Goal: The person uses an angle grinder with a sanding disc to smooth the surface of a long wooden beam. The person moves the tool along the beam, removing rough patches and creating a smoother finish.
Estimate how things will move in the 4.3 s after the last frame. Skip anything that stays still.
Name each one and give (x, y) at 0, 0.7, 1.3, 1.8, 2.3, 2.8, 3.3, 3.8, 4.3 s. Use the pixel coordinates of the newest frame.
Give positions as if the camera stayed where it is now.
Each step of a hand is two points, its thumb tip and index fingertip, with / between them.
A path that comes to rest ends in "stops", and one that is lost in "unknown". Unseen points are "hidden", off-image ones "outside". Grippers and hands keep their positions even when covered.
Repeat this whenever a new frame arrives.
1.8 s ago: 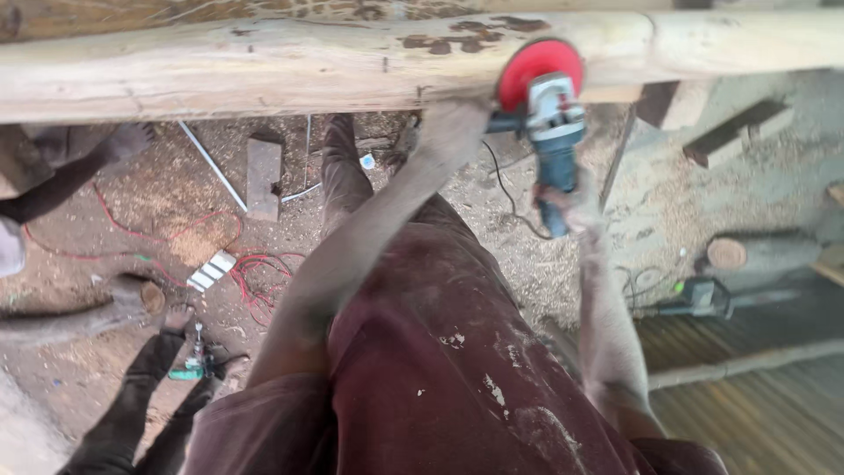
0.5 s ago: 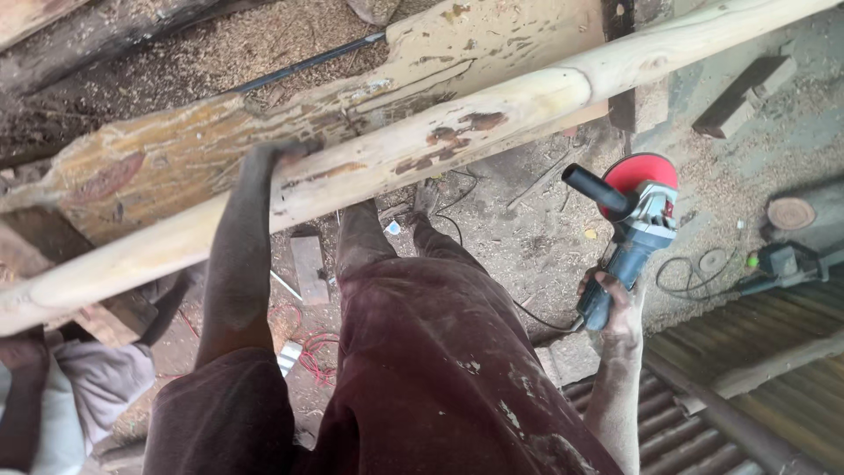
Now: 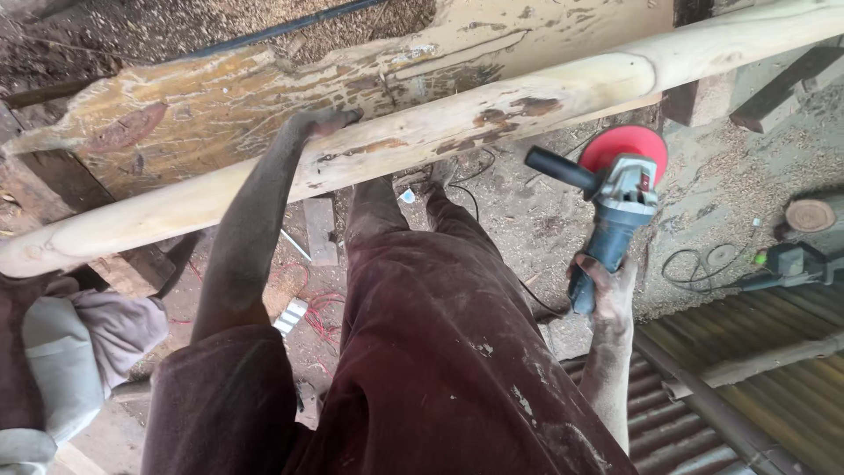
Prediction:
blue angle grinder with red sanding disc: (621, 215) (578, 200) (361, 193) (584, 150) (350, 181) (624, 167) (618, 287) (620, 278) (624, 258)
long pale wooden beam: (409, 137) (382, 137) (359, 139) (359, 139) (359, 139) (414, 127) (455, 139) (447, 141) (426, 134)
left hand: (365, 106)/(363, 109) (304, 106)/(301, 123) (308, 218)/(293, 218) (490, 132)/(493, 127) (281, 210)/(276, 215) (491, 122)/(470, 108) (400, 63)/(385, 70) (402, 126)/(383, 123) (400, 103)/(382, 117)
right hand: (584, 262)/(588, 250) (548, 256)/(555, 238) (390, 251)/(400, 220) (575, 209)/(575, 195) (370, 240)/(385, 230) (603, 223)/(605, 212) (583, 320)/(580, 302) (582, 307)/(585, 294) (582, 294)/(584, 282)

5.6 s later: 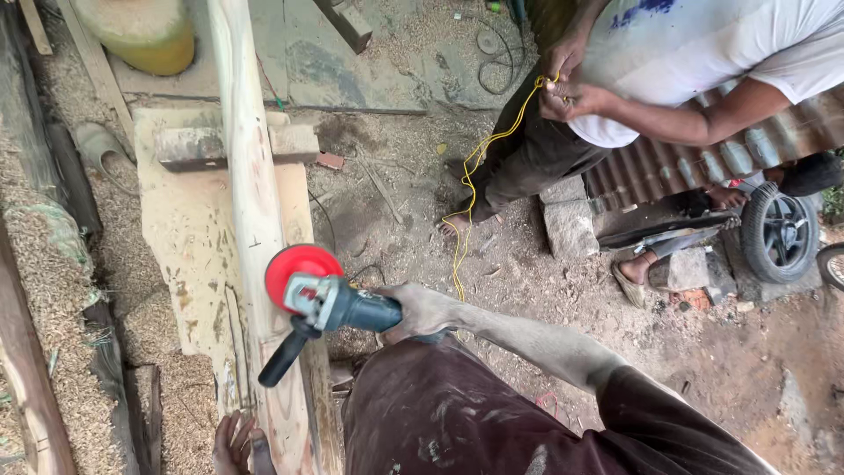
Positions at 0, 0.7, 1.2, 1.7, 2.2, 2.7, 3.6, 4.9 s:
blue angle grinder with red sanding disc: (346, 307) (331, 262) (332, 395) (333, 271) (338, 356) (335, 295) (347, 275) (334, 353)
long pale wooden beam: (261, 244) (327, 319) stops
left hand: (253, 406)/(232, 394) (345, 324)/(330, 337) (359, 434)/(355, 444) (346, 324)/(342, 326) (349, 403)/(343, 409) (344, 353)/(342, 355) (351, 330)/(343, 332) (359, 395)/(361, 397)
right hand: (388, 339)/(369, 296) (375, 274)/(347, 257) (366, 390)/(347, 375) (369, 284)/(358, 274) (367, 357)/(360, 328) (361, 313)/(353, 296) (373, 286)/(366, 275) (370, 352)/(359, 339)

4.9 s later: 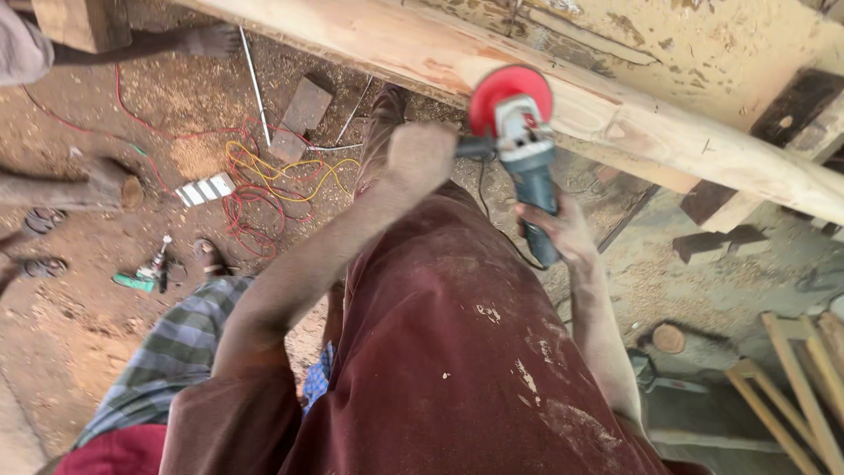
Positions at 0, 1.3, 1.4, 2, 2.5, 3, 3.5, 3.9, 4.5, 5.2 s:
blue angle grinder with red sanding disc: (527, 161) (531, 152) (541, 152) (637, 194) (642, 187) (642, 183) (639, 205) (644, 196) (670, 181) (659, 193)
left hand: (446, 149)/(439, 147) (464, 129)/(458, 122) (471, 129)/(462, 119) (557, 165)/(557, 150) (556, 170)/(552, 157) (556, 166)/(553, 154) (550, 189)/(555, 170) (559, 175)/(560, 161) (573, 164)/(573, 154) (577, 170)/(578, 154)
right hand: (519, 212)/(524, 195) (533, 204)/(536, 190) (539, 205)/(543, 190) (626, 232)/(626, 217) (634, 232)/(634, 223) (637, 230)/(635, 215) (633, 253)/(631, 232) (642, 239)/(638, 222) (660, 228)/(657, 220) (651, 234)/(647, 222)

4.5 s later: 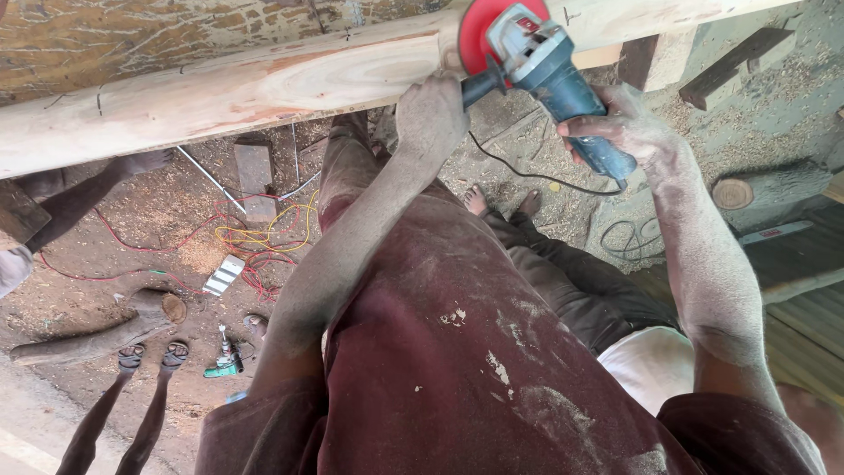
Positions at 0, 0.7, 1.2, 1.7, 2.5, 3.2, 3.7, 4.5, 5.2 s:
blue angle grinder with red sanding disc: (551, 74) (545, 94) (552, 142) (520, 126) (605, 120) (419, 127) (418, 119) (370, 134) (531, 88)
left hand: (448, 112)/(443, 100) (452, 117)/(444, 100) (471, 156)/(464, 124) (491, 259)/(481, 258) (468, 234)/(447, 230) (326, 167)/(298, 136) (324, 135)/(312, 125) (296, 159)/(273, 152) (496, 234)/(500, 227)
right hand: (559, 134)/(562, 123) (554, 145)/(554, 130) (551, 197)/(548, 171) (501, 198)/(509, 157) (562, 190)/(561, 169) (429, 200)/(449, 161) (432, 185)/(439, 150) (392, 195)/(398, 158) (509, 165)/(493, 146)

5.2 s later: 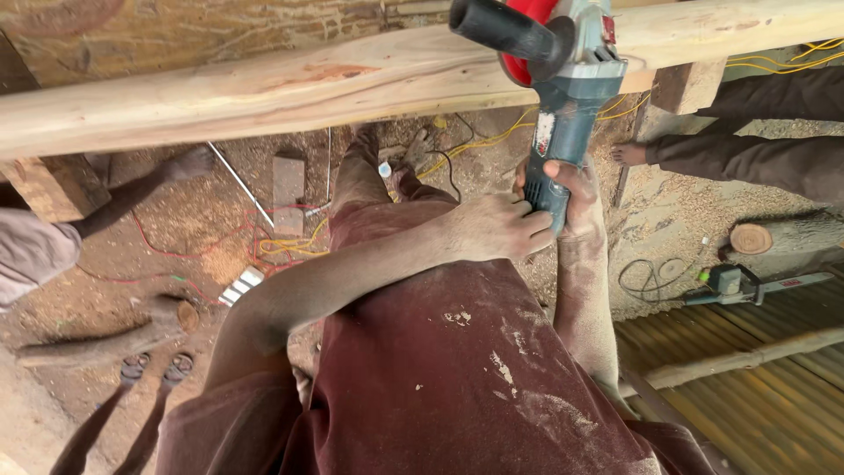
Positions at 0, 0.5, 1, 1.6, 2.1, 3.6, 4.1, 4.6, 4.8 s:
blue angle grinder with red sanding disc: (576, 98) (583, 91) (511, 128) (436, 136) (512, 143) (397, 129) (544, 105) (423, 124) (544, 115)
left hand: (531, 238)/(537, 231) (522, 242)/(534, 235) (418, 191)/(402, 170) (353, 157)/(341, 149) (411, 143)/(408, 145) (320, 150)/(306, 145) (441, 101)/(437, 96) (340, 142)/(331, 139) (438, 114)/(435, 114)
right hand: (552, 165)/(536, 152) (556, 170)/(534, 153) (503, 203)/(508, 168) (448, 195)/(455, 161) (511, 204)/(513, 179) (420, 186)/(424, 168) (538, 156)/(538, 143) (440, 184)/(444, 157) (542, 173)/(547, 153)

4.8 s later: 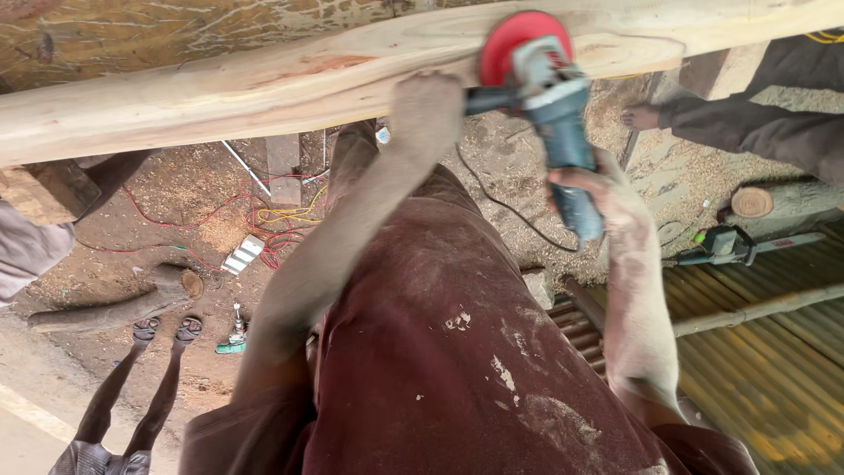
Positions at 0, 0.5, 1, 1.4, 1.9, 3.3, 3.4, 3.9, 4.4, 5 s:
blue angle grinder with red sanding disc: (558, 111) (352, 118) (638, 80) (582, 171) (630, 161) (567, 89) (593, 96) (384, 89) (636, 106) (643, 123)
left hand: (440, 101)/(436, 99) (273, 140)/(261, 136) (526, 86)/(515, 60) (481, 149)/(479, 129) (410, 169)/(406, 156) (449, 86)/(445, 89) (481, 83)/(478, 84) (288, 113)/(282, 111) (546, 158)/(563, 123) (570, 276)/(572, 272)
right hand: (551, 180)/(557, 152) (381, 183)/(393, 168) (618, 163)/(616, 144) (569, 228)/(571, 196) (591, 218)/(601, 191) (564, 156)/(565, 142) (585, 157)/(580, 146) (413, 154)/(420, 139) (611, 174)/(605, 160) (592, 212)/(586, 191)

